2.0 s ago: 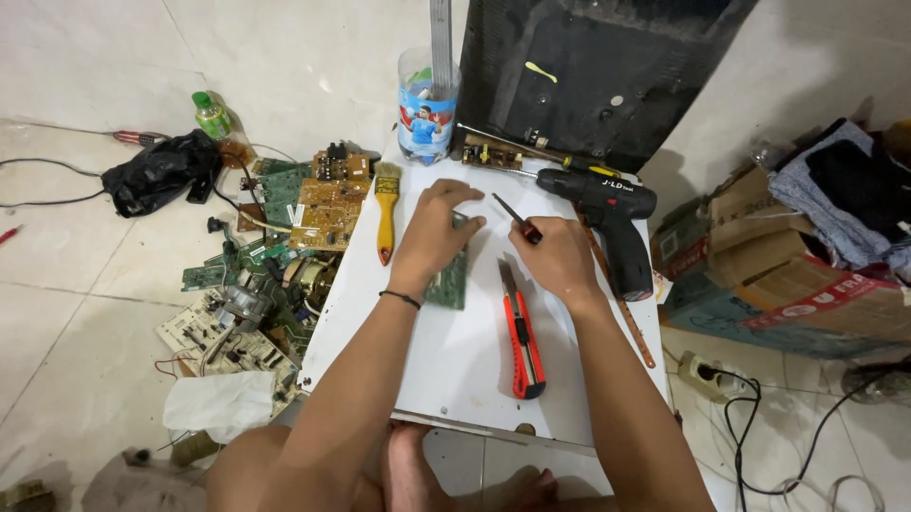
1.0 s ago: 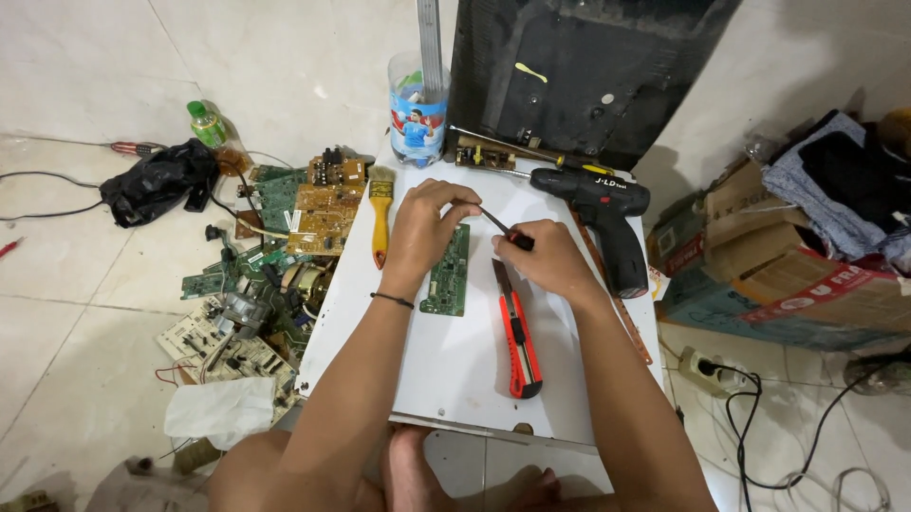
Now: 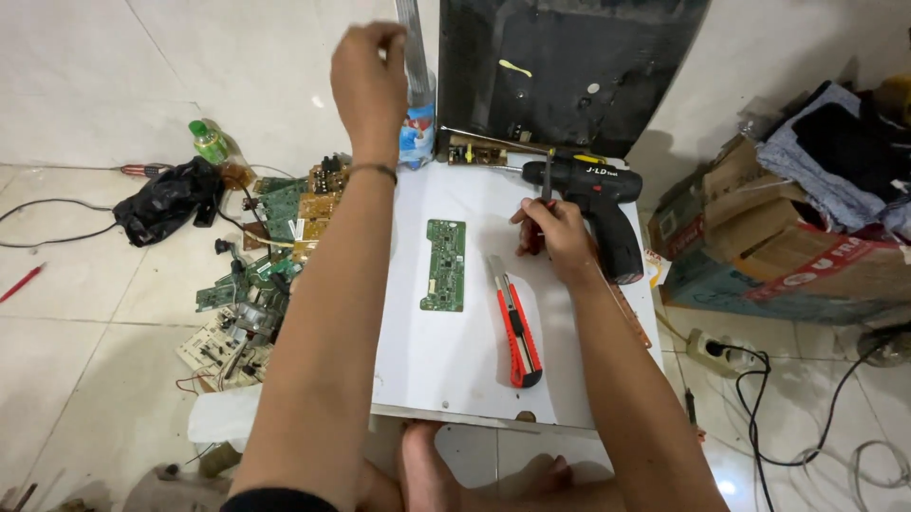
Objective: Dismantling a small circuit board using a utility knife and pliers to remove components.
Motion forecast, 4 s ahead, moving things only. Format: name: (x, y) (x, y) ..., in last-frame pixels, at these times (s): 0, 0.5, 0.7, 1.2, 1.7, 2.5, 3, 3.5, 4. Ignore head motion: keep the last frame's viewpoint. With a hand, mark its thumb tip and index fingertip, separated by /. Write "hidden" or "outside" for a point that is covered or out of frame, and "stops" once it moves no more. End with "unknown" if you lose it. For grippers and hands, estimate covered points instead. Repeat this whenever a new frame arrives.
small green circuit board: (444, 265) (447, 268) (449, 268) (456, 242) (457, 244) (452, 244) (461, 253) (453, 259) (461, 247)
red-handled needle-nose pliers: (541, 210) (546, 216) (541, 218) (515, 223) (515, 220) (519, 217) (512, 217) (507, 225) (521, 227)
left hand: (400, 39)/(403, 33) (457, 252)/(427, 218) (455, 250)/(432, 224) (466, 222)/(448, 191) (467, 223)/(452, 193) (464, 219)/(452, 196) (472, 229)/(461, 203) (478, 234)/(467, 209) (456, 211)/(470, 211)
right hand: (527, 203)/(516, 224) (527, 206)/(520, 224) (524, 211)/(516, 228) (509, 232)/(515, 223) (513, 223)/(521, 223) (522, 222)/(527, 222) (520, 226)/(525, 220) (511, 226)/(520, 230) (527, 237)/(533, 237)

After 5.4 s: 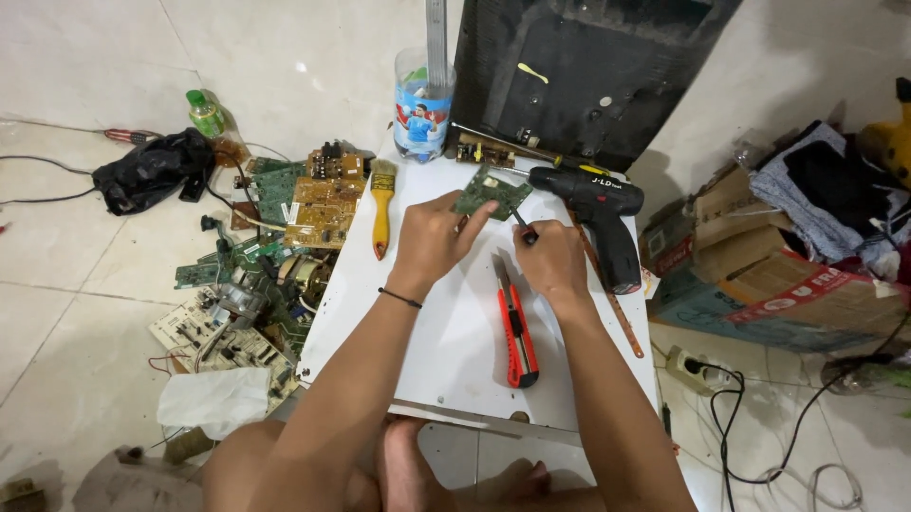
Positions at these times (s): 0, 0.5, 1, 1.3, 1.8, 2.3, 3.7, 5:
small green circuit board: (492, 193) (539, 252) (465, 177) (466, 176) (421, 159) (457, 182) (441, 167) (425, 177)
red-handled needle-nose pliers: (527, 232) (515, 199) (521, 232) (519, 233) (535, 218) (536, 220) (526, 215) (511, 232)
left hand: (496, 203)/(468, 226) (533, 257)/(516, 244) (465, 185)/(454, 216) (466, 184)/(455, 214) (407, 157)/(418, 191) (445, 173)/(445, 210) (437, 168)/(439, 176) (465, 175)/(459, 183)
right hand: (521, 231)/(523, 251) (526, 245)/(532, 242) (513, 227)/(518, 248) (507, 234)/(518, 244) (511, 214)/(505, 213) (503, 218)/(505, 219) (520, 212)/(503, 215) (497, 231)/(489, 245)

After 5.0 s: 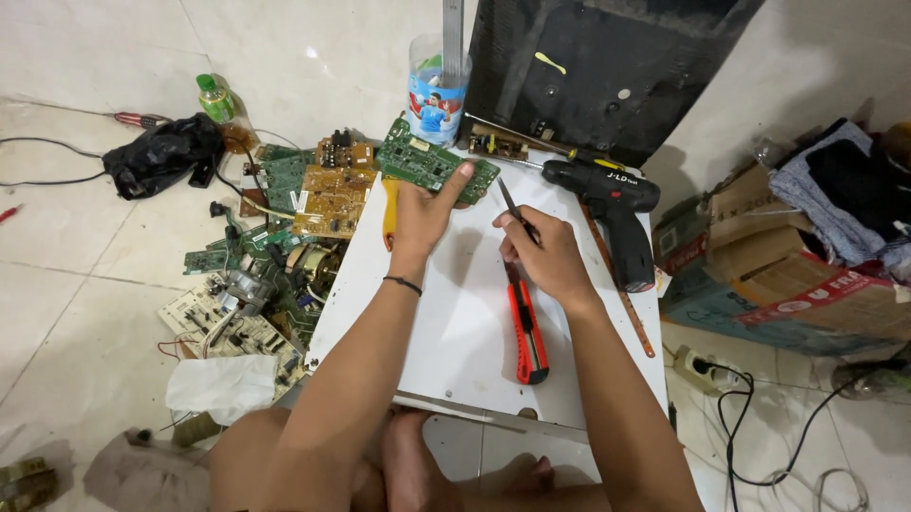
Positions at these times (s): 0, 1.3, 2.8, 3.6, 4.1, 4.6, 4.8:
small green circuit board: (436, 164) (444, 164) (455, 173) (436, 161) stops
left hand: (477, 163)/(470, 171) (478, 172)/(476, 179) (488, 178)/(488, 170) (472, 159)/(443, 205) (468, 164)/(440, 202) (473, 160)/(462, 185) (473, 162)/(465, 179)
right hand: (508, 221)/(499, 236) (510, 221)/(510, 246) (514, 218)/(517, 250) stops

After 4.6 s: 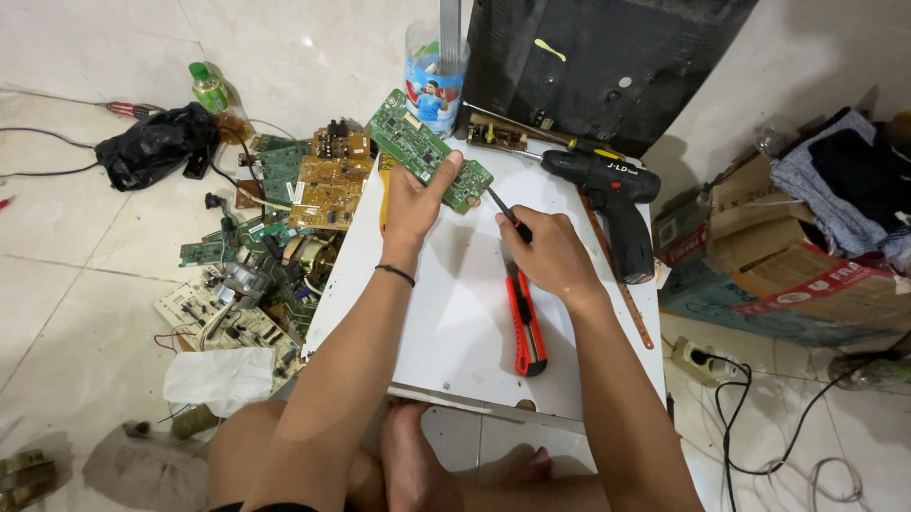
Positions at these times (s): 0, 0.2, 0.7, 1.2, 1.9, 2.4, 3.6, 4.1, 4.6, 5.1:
small green circuit board: (428, 151) (430, 152) (434, 153) (432, 155) (432, 144) (429, 144) (428, 146) (453, 157) stops
red-handled needle-nose pliers: (518, 225) (518, 226) (520, 227) (519, 228) (520, 222) (518, 228) (526, 217) (527, 211) stops
left hand: (470, 151)/(459, 176) (471, 153)/(461, 171) (456, 158)/(450, 166) (461, 153)/(450, 163) (467, 159)/(457, 158) (472, 152)/(466, 171) (456, 147)/(449, 158) (471, 161)/(470, 174) (473, 164)/(468, 155) (462, 154)/(472, 165)
right hand: (504, 218)/(518, 249) (501, 219)/(518, 249) (503, 217)/(521, 246) (502, 220)/(520, 248) (508, 216)/(514, 228) (504, 218)/(511, 236) (504, 212)/(505, 213) stops

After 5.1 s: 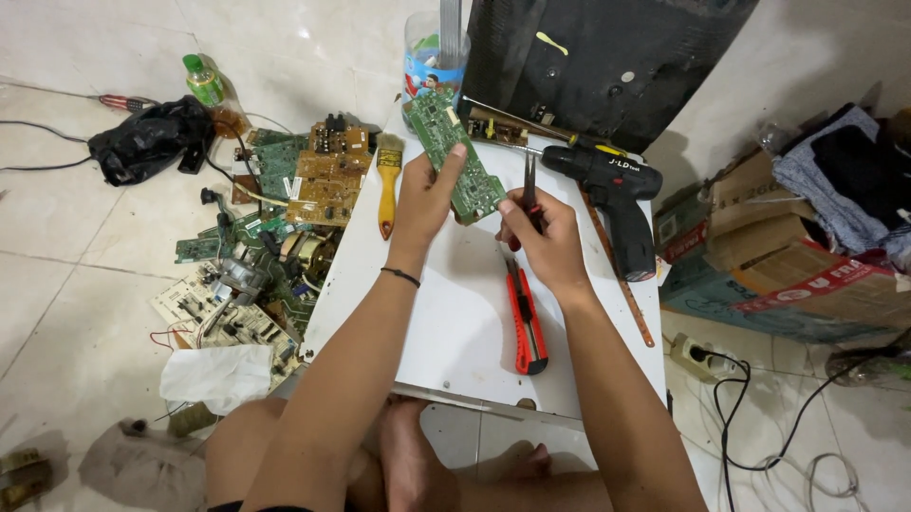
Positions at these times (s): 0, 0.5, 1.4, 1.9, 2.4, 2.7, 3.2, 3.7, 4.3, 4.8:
small green circuit board: (453, 156) (456, 152) (437, 137) (465, 165) (477, 177) (481, 178) (478, 179) (466, 179) (475, 214) (481, 152)
red-handled needle-nose pliers: (531, 206) (532, 205) (528, 193) (529, 189) (528, 192) (525, 191) (528, 200) (532, 193) (541, 197) (554, 198)
left hand: (459, 149)/(470, 160) (467, 154)/(471, 171) (450, 152)/(455, 139) (470, 185)/(477, 173) (471, 198)/(486, 171) (482, 195)/(490, 184) (488, 169)/(485, 183) (481, 163)/(483, 172) (482, 187)/(480, 187) (453, 162)/(496, 200)
right hand: (505, 205)/(501, 209) (503, 204)/(504, 211) (510, 193)/(521, 177) (512, 194)/(520, 178) (508, 194)/(522, 179) (510, 191)/(524, 183) (513, 191)/(516, 201) (515, 191)/(524, 183) (519, 194)/(519, 170) (533, 181)/(536, 181)

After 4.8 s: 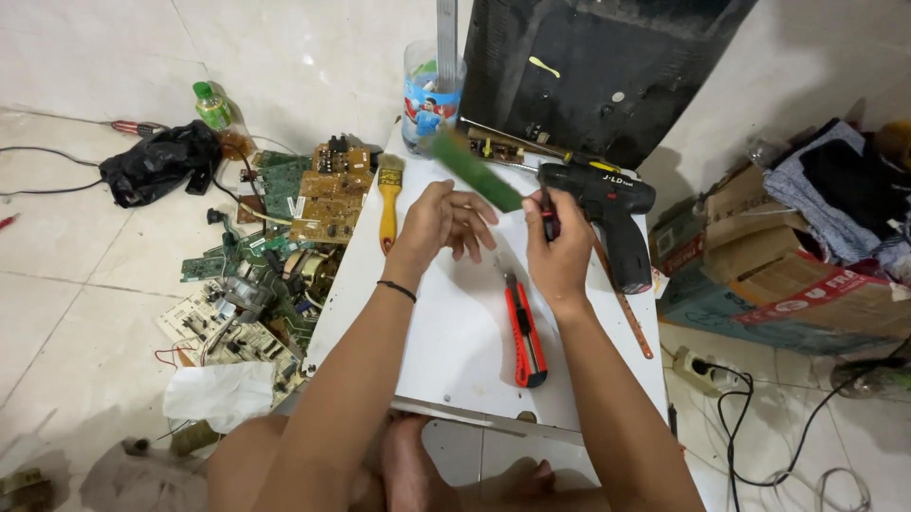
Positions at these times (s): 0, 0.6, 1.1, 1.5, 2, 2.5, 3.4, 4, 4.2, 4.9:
small green circuit board: (477, 172) (442, 172) (439, 165) (434, 160) (438, 158) (438, 165) (427, 169) (444, 181) (432, 180) (449, 209)
red-handled needle-nose pliers: (548, 215) (512, 217) (501, 228) (498, 223) (495, 230) (494, 237) (525, 218) (521, 227) (510, 234) (510, 234)
red utility knife: (524, 330) (524, 330) (524, 330) (524, 330) (524, 330) (524, 330) (524, 330) (524, 330) (524, 330) (522, 206)
left hand: (451, 182)/(493, 218) (449, 165)/(442, 158) (438, 165)/(453, 150) (433, 162)/(457, 153) (443, 166)/(464, 156) (440, 164)/(440, 146) (418, 153)/(462, 178) (465, 182)/(465, 192) (457, 181)/(456, 193) (469, 192)/(453, 223)
right hand: (527, 200)/(531, 199) (499, 218)/(501, 213) (496, 226)/(490, 225) (498, 221)/(492, 221) (490, 222)/(487, 230) (485, 229)/(482, 243) (520, 218)/(526, 218) (510, 229)/(521, 217) (483, 285)/(508, 271) (513, 217)/(509, 202)

